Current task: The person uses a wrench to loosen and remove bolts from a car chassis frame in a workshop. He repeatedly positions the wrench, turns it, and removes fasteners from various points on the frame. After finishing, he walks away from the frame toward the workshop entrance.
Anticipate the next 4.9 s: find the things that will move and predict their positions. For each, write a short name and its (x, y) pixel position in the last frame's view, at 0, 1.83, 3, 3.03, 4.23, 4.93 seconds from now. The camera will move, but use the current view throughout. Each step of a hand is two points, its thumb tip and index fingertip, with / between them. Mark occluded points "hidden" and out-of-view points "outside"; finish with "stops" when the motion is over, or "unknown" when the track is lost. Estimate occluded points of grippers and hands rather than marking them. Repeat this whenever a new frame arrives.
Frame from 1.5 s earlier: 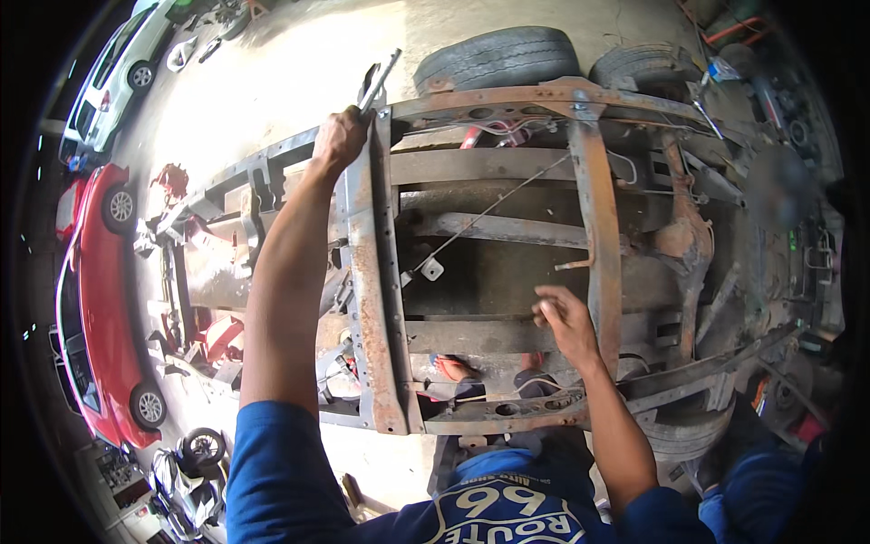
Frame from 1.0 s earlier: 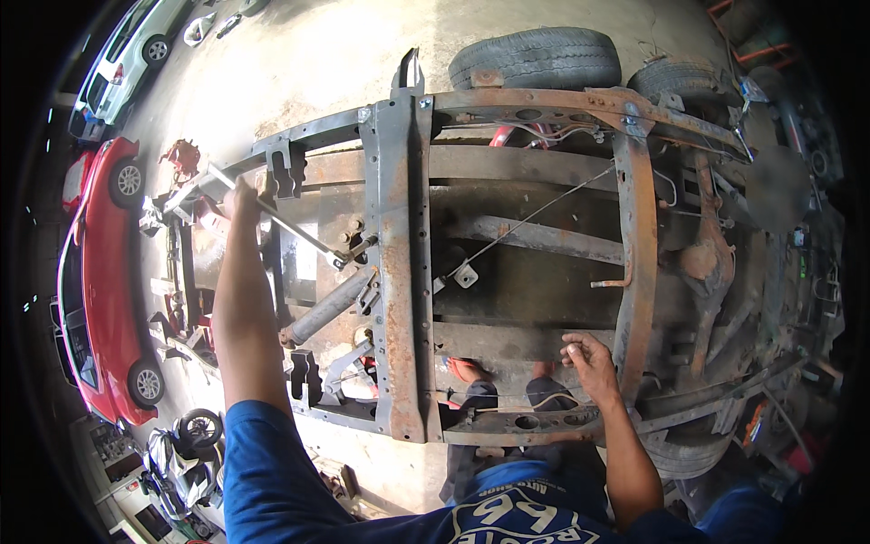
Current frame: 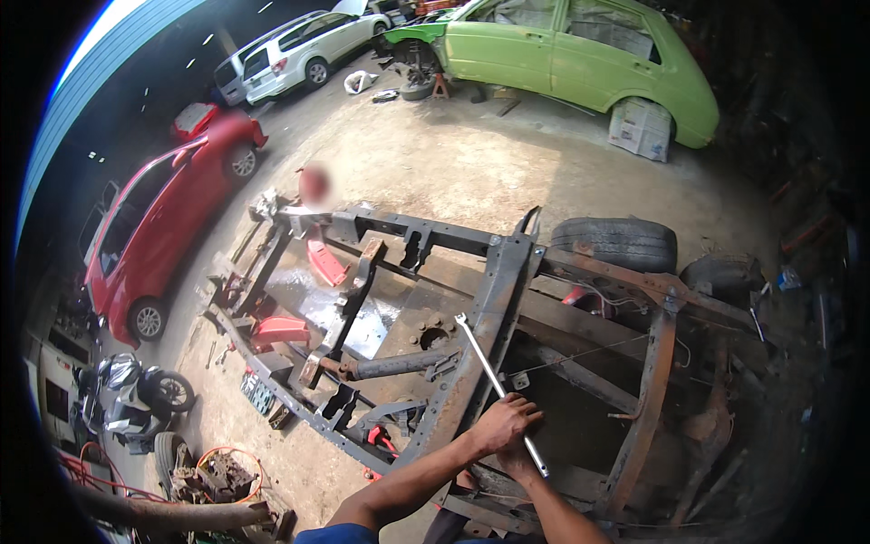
long chrome socket wrench: (499, 390) (413, 399) (526, 354) (533, 353) (597, 464) (557, 506)
left hand: (523, 431)/(538, 413) (370, 428)/(379, 423) (470, 348)/(465, 331) (472, 342)/(468, 325) (428, 356)/(429, 355) (427, 529)/(426, 521)
right hand: (488, 443)/(497, 421) (543, 469)/(543, 463) (578, 295)/(580, 294) (594, 298)/(596, 295) (590, 467)/(595, 459) (552, 507)/(553, 500)

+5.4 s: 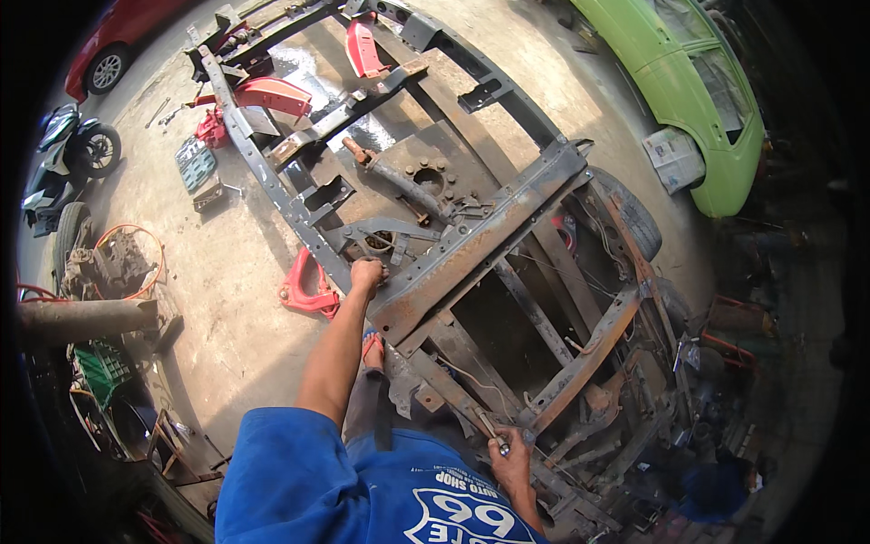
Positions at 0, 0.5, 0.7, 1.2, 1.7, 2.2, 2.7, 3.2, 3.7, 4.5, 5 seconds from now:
long chrome socket wrench: (500, 443) (490, 476) (492, 473) (485, 474) (477, 494) (458, 496) (475, 499) (494, 498) (512, 493) (498, 491) (499, 490)
left hand: (378, 261)/(381, 261) (372, 255)/(372, 255) (377, 263)/(373, 255) (326, 394)/(324, 394) (365, 439)/(359, 428) (365, 408)/(363, 404) (375, 392)/(373, 385) (390, 454)/(387, 448) (381, 482)/(378, 478) (389, 478)/(385, 472) (391, 478)/(386, 471)
right hand: (493, 443)/(499, 434) (482, 473)/(488, 468) (483, 468)/(490, 461) (483, 475)/(486, 471) (475, 497)/(475, 496) (457, 500)/(457, 498) (473, 504)/(467, 507) (492, 503)/(488, 503) (510, 497)/(508, 499) (495, 497)/(493, 498) (497, 496)/(497, 495)

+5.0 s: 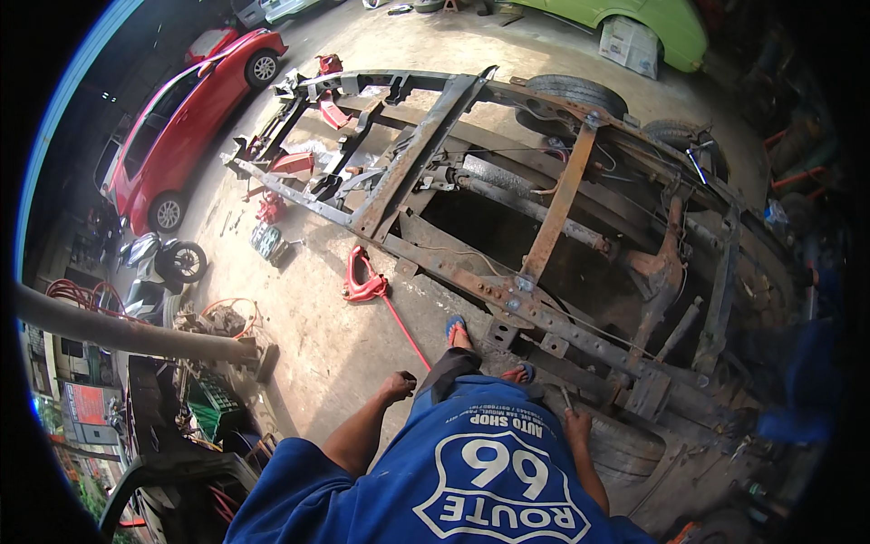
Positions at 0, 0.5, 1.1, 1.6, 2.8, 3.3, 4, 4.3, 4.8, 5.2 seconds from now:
long chrome socket wrench: (568, 405) (569, 407) (495, 296) (368, 229) (287, 380) (265, 354) (237, 288) (248, 281) (254, 259) (263, 256)
left hand: (415, 383)/(415, 382) (411, 380)/(412, 379) (394, 354)/(396, 353) (359, 258)/(359, 258) (278, 374)/(289, 381) (257, 346)/(263, 363) (238, 279)/(238, 290) (250, 274)/(245, 284) (257, 250)/(254, 255) (263, 250)/(266, 251)
right hand: (565, 411)/(571, 414) (565, 413)/(565, 417) (467, 296)/(478, 294) (327, 172)/(326, 184) (334, 271)/(344, 271) (290, 231)/(294, 228) (273, 182)/(278, 177) stops

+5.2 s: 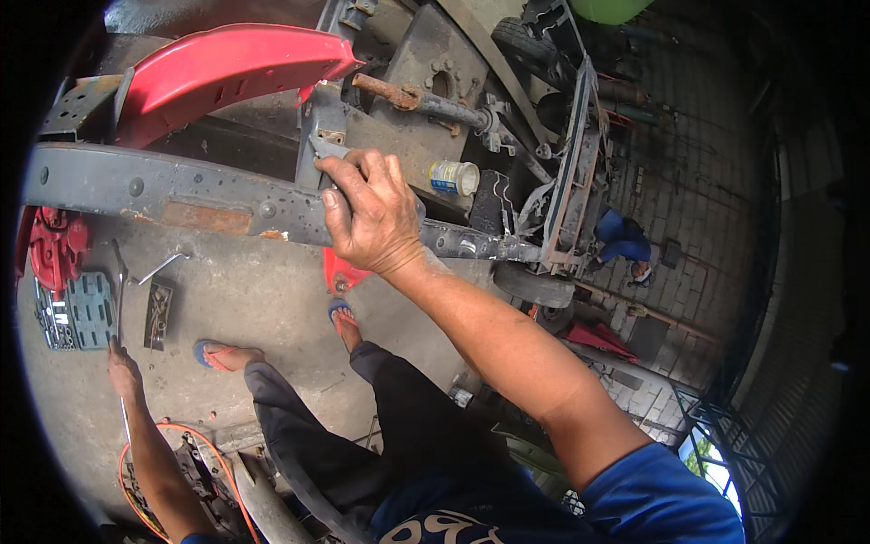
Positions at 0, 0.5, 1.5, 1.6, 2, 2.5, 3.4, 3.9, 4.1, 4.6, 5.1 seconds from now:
long chrome socket wrench: (118, 351) (122, 320) stops
left hand: (118, 346)/(113, 338) (147, 401)/(140, 391) (456, 333)/(448, 320) (487, 301)/(482, 288) (533, 189)/(523, 178) (518, 189)/(503, 180) (509, 185)/(497, 178) (521, 185)/(508, 181) stops
right hand: (333, 198)/(329, 167) (314, 196)/(321, 167) (528, 232)/(529, 225) (524, 224)/(523, 218) (505, 225)/(504, 226) (505, 226)/(505, 227) (494, 229)/(494, 228) (498, 230)/(500, 230) (501, 231)/(504, 231) stops

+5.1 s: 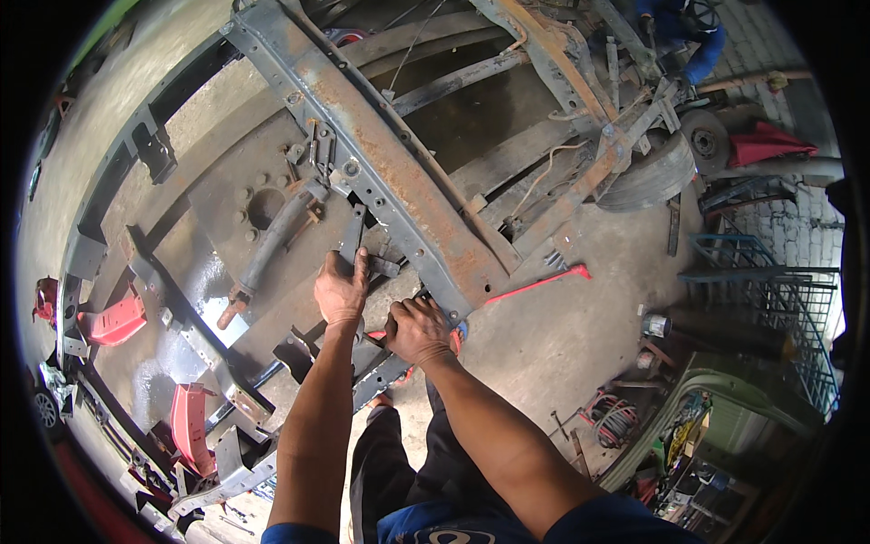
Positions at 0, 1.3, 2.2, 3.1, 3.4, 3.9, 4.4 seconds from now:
left hand: (365, 254)/(342, 270) (345, 334)/(349, 317) (357, 323)/(360, 319) (312, 382)/(306, 372) (380, 514)/(381, 511) (485, 519)/(488, 514) outside
right hand: (394, 319)/(399, 318) (395, 315)/(401, 314) (406, 305)/(411, 301) (408, 292)/(417, 287) (408, 263)/(416, 255) (382, 451)/(378, 442) (309, 529)/(309, 521)

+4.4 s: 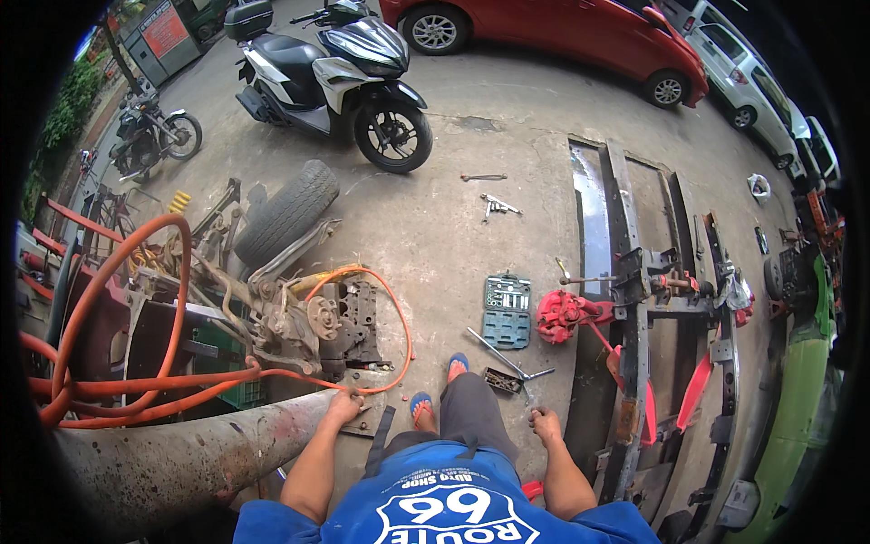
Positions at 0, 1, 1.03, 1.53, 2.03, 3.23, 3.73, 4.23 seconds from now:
small yellow-handled brush: hidden (567, 264) (567, 264) (567, 264) (553, 290) (488, 399) (488, 399) hidden
left hand: (362, 401)/(359, 398) (414, 200)/(410, 202) (418, 191)/(415, 194) (457, 197)/(455, 200) (434, 210)/(430, 214) (420, 203)/(417, 206) (445, 179)/(442, 182) (397, 173)/(389, 179)
right hand: (531, 412)/(529, 413) (511, 292)/(510, 299) (510, 294)/(508, 301) (537, 265)/(542, 271) (547, 274)/(556, 281) (467, 386)/(478, 394) (426, 268)/(416, 274) (511, 216)/(505, 230)

